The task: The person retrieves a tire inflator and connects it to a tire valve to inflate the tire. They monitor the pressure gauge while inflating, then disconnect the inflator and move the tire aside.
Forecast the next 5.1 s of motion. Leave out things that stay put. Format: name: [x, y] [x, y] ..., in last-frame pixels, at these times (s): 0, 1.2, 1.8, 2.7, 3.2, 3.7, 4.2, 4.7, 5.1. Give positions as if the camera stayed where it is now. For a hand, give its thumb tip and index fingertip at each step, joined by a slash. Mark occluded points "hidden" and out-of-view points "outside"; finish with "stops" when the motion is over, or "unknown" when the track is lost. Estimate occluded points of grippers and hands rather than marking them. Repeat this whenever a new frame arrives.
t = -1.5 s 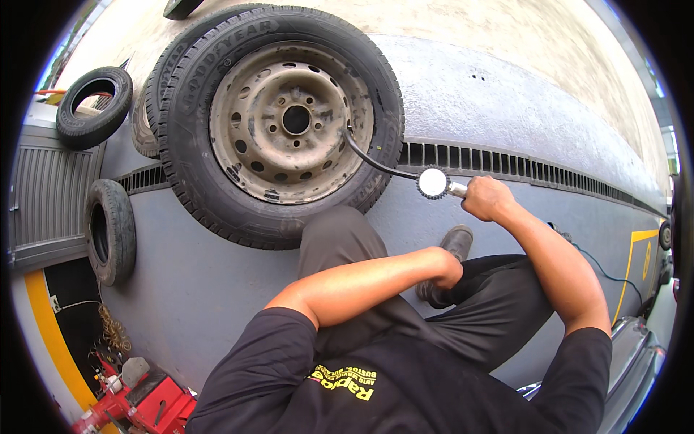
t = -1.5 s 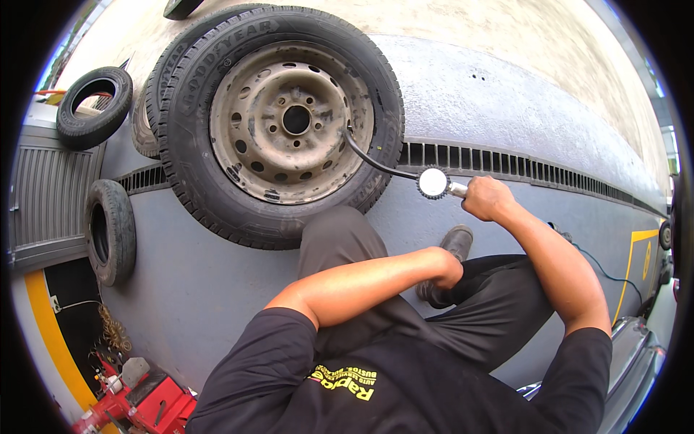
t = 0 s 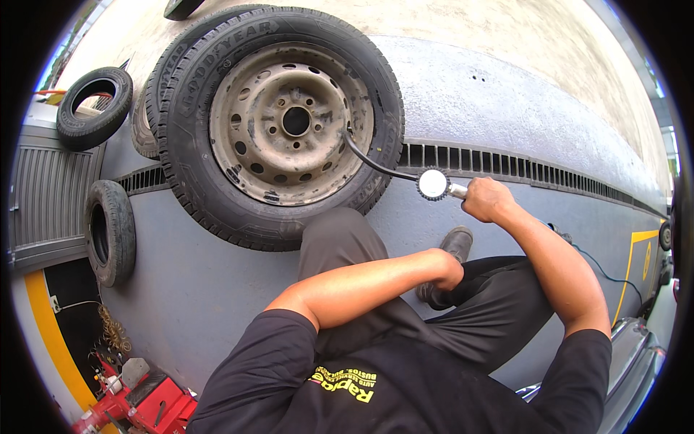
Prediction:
tire inflator with pressure gauge: [433, 184] [433, 184] [434, 184] [433, 183] [433, 183] [434, 184] [446, 176] [450, 175] [439, 177]
left hand: [438, 286]/[437, 286] [438, 286]/[437, 286] [437, 286]/[436, 286] [436, 286]/[435, 287] [436, 285]/[436, 285] [438, 285]/[437, 286] [445, 286]/[449, 286] [449, 284]/[453, 283] [441, 275]/[443, 276]
right hand: [474, 201]/[477, 202] [473, 201]/[477, 202] [473, 201]/[478, 203] [473, 199]/[477, 202] [473, 199]/[477, 202] [474, 201]/[477, 203] [475, 196]/[483, 191] [479, 197]/[488, 192] [475, 196]/[483, 198]

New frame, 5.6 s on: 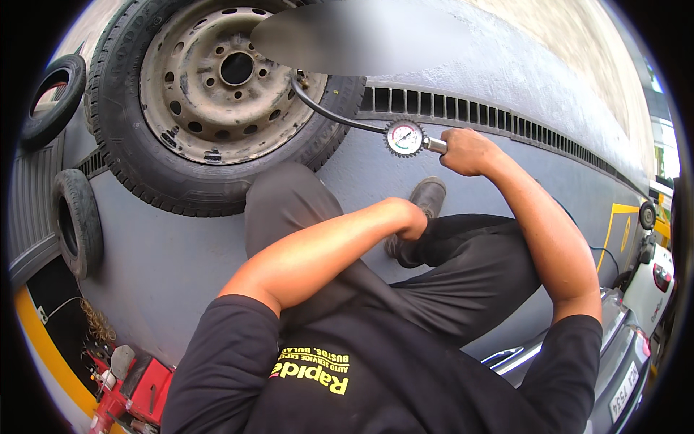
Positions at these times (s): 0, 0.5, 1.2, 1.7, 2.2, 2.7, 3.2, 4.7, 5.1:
left hand: [406, 236]/[403, 236] [408, 235]/[404, 235] [412, 239]/[409, 237] [407, 231]/[408, 230] [320, 65]/[314, 62] [296, 76]/[295, 74] [298, 73]/[297, 71] [396, 246]/[389, 245] [397, 239]/[391, 238]

